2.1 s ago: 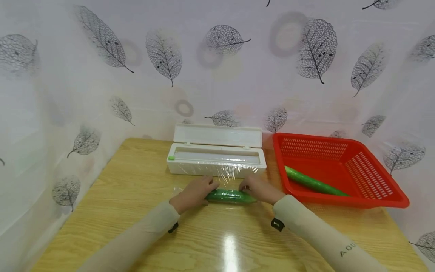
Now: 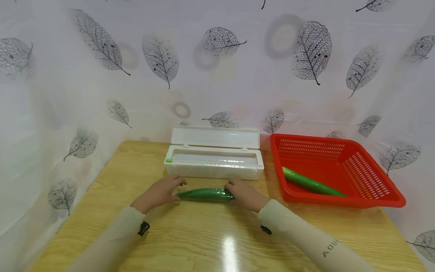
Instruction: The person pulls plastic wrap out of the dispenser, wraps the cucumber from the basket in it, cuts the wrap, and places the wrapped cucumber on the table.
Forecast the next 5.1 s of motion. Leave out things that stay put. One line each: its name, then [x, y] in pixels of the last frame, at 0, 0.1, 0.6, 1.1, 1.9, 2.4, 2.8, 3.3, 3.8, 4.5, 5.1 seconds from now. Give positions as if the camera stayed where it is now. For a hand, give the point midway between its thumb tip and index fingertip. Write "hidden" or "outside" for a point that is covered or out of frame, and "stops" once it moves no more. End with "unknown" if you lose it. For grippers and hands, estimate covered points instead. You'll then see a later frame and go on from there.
left hand: [183, 194] [183, 196] [190, 198] [189, 198] [182, 191] [208, 196] [209, 195] [208, 194] [208, 190] [208, 188] [206, 184]
right hand: [227, 197] [227, 198] [227, 198] [227, 197] [227, 197] [228, 196] [227, 194] [227, 193] [228, 187] [228, 186] [230, 184]

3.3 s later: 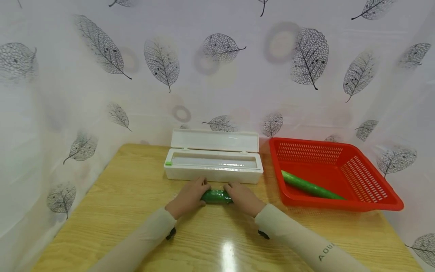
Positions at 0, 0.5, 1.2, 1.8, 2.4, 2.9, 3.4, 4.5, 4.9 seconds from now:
green cucumber: [215, 196] [216, 194] [216, 191] [216, 189] [216, 187] [215, 185] stops
clear plastic wrap sheet: [215, 186] [216, 184] [216, 183] [216, 181] [216, 180] [214, 179] stops
left hand: [208, 198] [208, 193] [208, 191] [206, 187] [205, 186] [188, 184] [186, 181] [194, 178] [193, 180]
right hand: [227, 196] [228, 190] [228, 189] [230, 187] [231, 184] stops

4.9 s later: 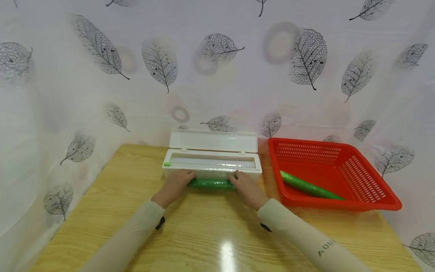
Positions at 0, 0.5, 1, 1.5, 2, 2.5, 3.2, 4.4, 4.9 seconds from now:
left hand: [192, 181] [193, 185] [191, 186] [187, 190] [180, 186] [169, 166] [170, 165] [172, 169] [184, 167]
right hand: [232, 184] [231, 186] [231, 187] [232, 188] [228, 191] [200, 176] [164, 169] [189, 168] [188, 168]

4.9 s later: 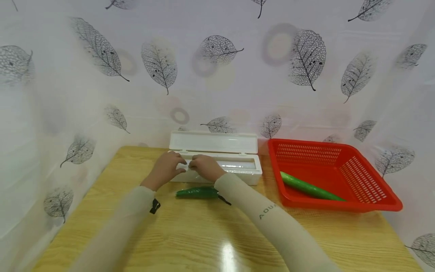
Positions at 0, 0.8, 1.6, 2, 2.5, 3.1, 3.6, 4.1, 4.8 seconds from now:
green cucumber: [213, 193] [213, 193] [213, 193] [213, 193] [213, 193] [213, 193] [213, 190] [214, 212] [215, 220]
clear plastic wrap sheet: [205, 184] [205, 184] [205, 184] [205, 184] [205, 184] [212, 181] [209, 186] [207, 203] [215, 211]
left hand: [184, 168] [187, 171] [186, 171] [186, 171] [186, 171] [185, 170] [186, 170] [193, 176] [203, 221]
right hand: [188, 169] [208, 170] [238, 171] [252, 171] [258, 170] [231, 178] [218, 188] [220, 207] [224, 220]

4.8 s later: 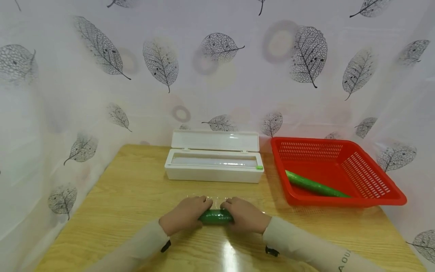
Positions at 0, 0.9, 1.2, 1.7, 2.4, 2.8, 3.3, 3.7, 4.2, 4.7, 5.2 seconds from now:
green cucumber: [217, 217] [218, 211] [219, 210] [220, 210] [220, 205] stops
left hand: [205, 219] [206, 215] [205, 215] [212, 212] [212, 208] [211, 210] [209, 212] [210, 207] [210, 209] [211, 209] [208, 205]
right hand: [225, 217] [231, 210] [249, 213] [250, 212] [250, 207] [251, 206] [251, 207] [251, 209] [252, 209] [252, 207] [256, 209]

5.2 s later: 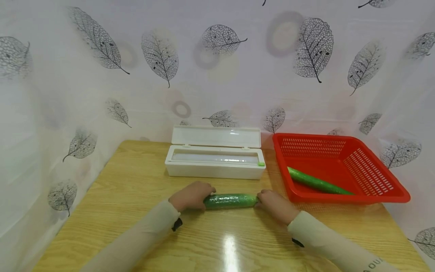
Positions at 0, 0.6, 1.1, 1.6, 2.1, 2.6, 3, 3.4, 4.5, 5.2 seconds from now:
left hand: [209, 202] [210, 202] [212, 200] [212, 199] [209, 202] [207, 204] [205, 203] [203, 203] [198, 201] [198, 200]
right hand: [257, 207] [259, 207] [262, 204] [248, 198] [234, 202] [234, 203] [233, 202] [234, 203] stops

